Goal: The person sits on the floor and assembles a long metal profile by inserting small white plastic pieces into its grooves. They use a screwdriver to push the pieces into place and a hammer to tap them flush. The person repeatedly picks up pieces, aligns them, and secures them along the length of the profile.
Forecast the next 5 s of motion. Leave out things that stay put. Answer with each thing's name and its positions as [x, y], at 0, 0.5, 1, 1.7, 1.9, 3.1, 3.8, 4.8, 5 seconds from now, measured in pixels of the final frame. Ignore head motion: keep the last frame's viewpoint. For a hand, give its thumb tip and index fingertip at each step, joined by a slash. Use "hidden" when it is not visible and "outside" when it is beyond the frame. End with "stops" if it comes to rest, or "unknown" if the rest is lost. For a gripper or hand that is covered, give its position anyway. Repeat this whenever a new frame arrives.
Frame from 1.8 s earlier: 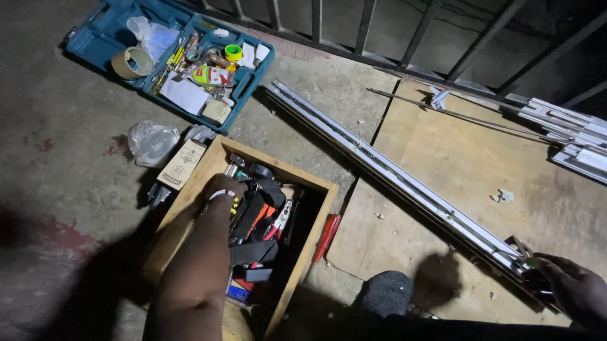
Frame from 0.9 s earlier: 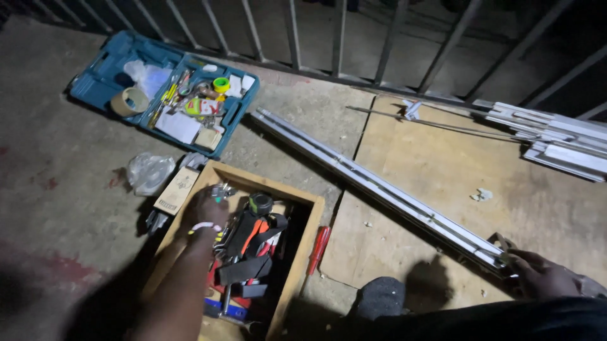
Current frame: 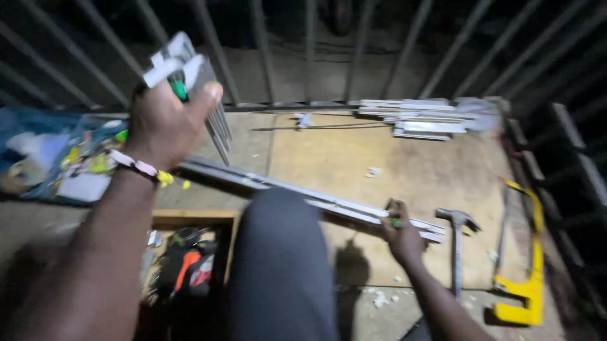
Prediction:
hex key set in holder: [197, 87] [389, 168] [380, 193] [380, 188] [383, 186] [397, 257] [445, 268] [439, 316] [426, 288]
green-handled screwdriver: [395, 224] [387, 226] [385, 238] hidden hidden hidden hidden [411, 250] hidden
left hand: [220, 91]/[193, 70] [409, 164]/[389, 155] [395, 175]/[394, 176] [373, 146]/[379, 136] [379, 146]/[385, 144] [433, 255]/[428, 248] [448, 290]/[435, 286] [483, 278]/[503, 323] [453, 245]/[463, 287]
right hand: [383, 221]/[391, 216] [373, 224]/[382, 219] [388, 258]/[395, 231] [403, 250]/[387, 264] [406, 247]/[384, 262] [444, 229]/[440, 217] [465, 237]/[464, 238] [492, 248]/[476, 248] [477, 228]/[466, 237]

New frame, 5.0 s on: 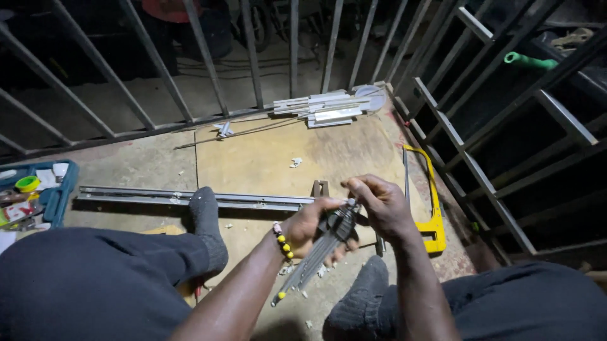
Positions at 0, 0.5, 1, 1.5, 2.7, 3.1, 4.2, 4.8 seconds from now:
hex key set in holder: [327, 239] [312, 212] [309, 206] [307, 204] [316, 222] [301, 235] [4, 259] [146, 271]
single long hex key: hidden hidden hidden hidden hidden [418, 185] [353, 229] [355, 241]
left hand: [337, 198]/[354, 229] [304, 172]/[324, 177] [301, 173]/[312, 169] [289, 176]/[300, 170] [334, 226]/[330, 215] [311, 228]/[315, 222] outside [150, 277]/[153, 272]
right hand: [351, 179]/[348, 189] [310, 198]/[327, 189] [306, 194]/[318, 182] [341, 192]/[333, 181] [334, 187]/[333, 193] [487, 154]/[474, 153] [367, 179]/[363, 170] [375, 206]/[367, 187]

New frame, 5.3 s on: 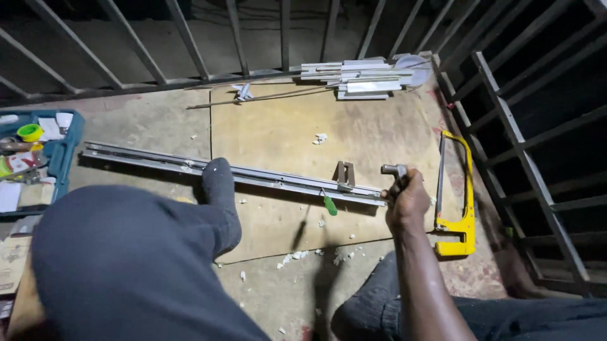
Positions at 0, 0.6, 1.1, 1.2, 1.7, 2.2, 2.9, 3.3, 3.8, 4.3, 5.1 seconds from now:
single long hex key: [391, 196] [354, 193] [334, 188] [333, 188] [336, 178] [328, 175] [357, 168] [339, 180] [346, 173] [328, 179] [332, 180]
green-handled screwdriver: [329, 204] [325, 214] [316, 195] [318, 192] hidden hidden hidden hidden hidden hidden hidden
long aluminium profile: [237, 176] [237, 176] [237, 176] [237, 176] [228, 167] [230, 166] [228, 167] [229, 167] [229, 159] [232, 167] [230, 168]
left hand: [271, 207]/[271, 186] [330, 219]/[325, 207] [318, 192]/[314, 198] [320, 190]/[315, 198] [317, 155]/[315, 168] [306, 151]/[309, 175] [303, 152]/[312, 178] [305, 152]/[313, 177] [303, 153]/[313, 178] [307, 159]/[315, 181] [303, 142]/[313, 161]
right hand: [412, 162]/[402, 176] [368, 168]/[360, 182] [352, 177]/[341, 198] [354, 175]/[340, 200] [356, 153]/[355, 176] [329, 139]/[333, 163] [355, 160]/[354, 173] [363, 180]/[361, 187] [349, 169]/[356, 176] [337, 170]/[339, 173] [349, 176]/[355, 179]

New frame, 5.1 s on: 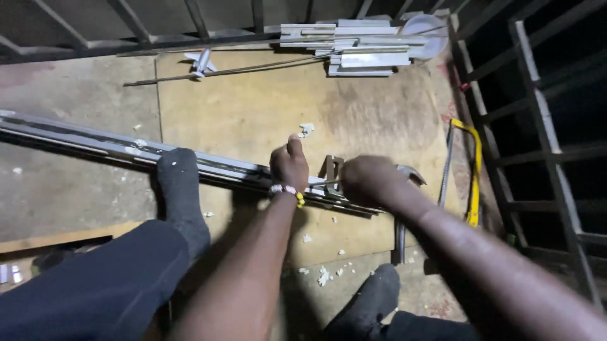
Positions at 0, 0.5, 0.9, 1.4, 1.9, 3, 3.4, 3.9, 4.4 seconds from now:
single long hex key: [326, 183] [370, 150] [368, 160] stops
brown slotted metal lever: [332, 170] [332, 170] [326, 164] [352, 204] [340, 199] [337, 212] [336, 214] [337, 213] [334, 217]
left hand: [293, 137]/[304, 158] [283, 170]/[298, 203] [281, 170]/[296, 203] [285, 166]/[301, 198] [290, 168]/[305, 197] [307, 157]/[313, 184] [306, 158]/[311, 183] [306, 156]/[312, 182] [299, 162]/[306, 183]
right hand: [348, 182]/[355, 185] [370, 177]/[376, 169] [314, 180]/[329, 171] [347, 205]/[351, 206] [339, 205]/[345, 211] [326, 219]/[345, 215] [322, 218]/[344, 214] [322, 216]/[342, 209] [318, 219]/[338, 211]

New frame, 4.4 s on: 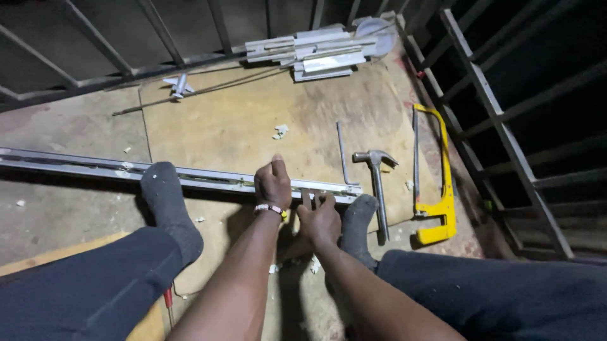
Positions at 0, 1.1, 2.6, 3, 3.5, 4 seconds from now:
single long hex key: [341, 154] [341, 154] [333, 141] [324, 177] [312, 181] [303, 186]
brown slotted metal lever: [312, 202] [311, 205] [308, 181] [310, 196] [316, 195] hidden
left hand: [276, 158]/[286, 177] [271, 160]/[277, 178] [317, 193]/[278, 170] [314, 192]/[274, 166] [311, 198]/[277, 171] [322, 191]/[282, 171]
right hand: [302, 209]/[320, 201] [322, 204]/[314, 208] [341, 155]/[349, 159] [338, 175]/[336, 173] [329, 180]/[326, 179] [314, 193]/[317, 183]

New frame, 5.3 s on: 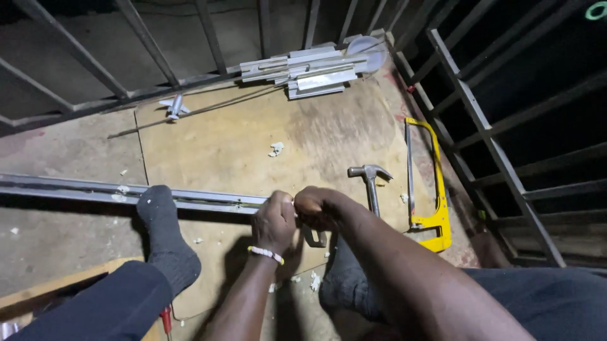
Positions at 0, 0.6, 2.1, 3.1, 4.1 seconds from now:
single long hex key: [295, 210] hidden [287, 221] [293, 204] [303, 196]
left hand: [286, 198]/[288, 204] [294, 179]/[288, 192] [277, 188]/[275, 207] [281, 213]/[278, 227] [273, 231]/[269, 237]
right hand: [306, 215]/[301, 221] [298, 228]/[303, 225] [281, 232]/[285, 237] [307, 193]/[312, 198] [296, 199]/[309, 188]

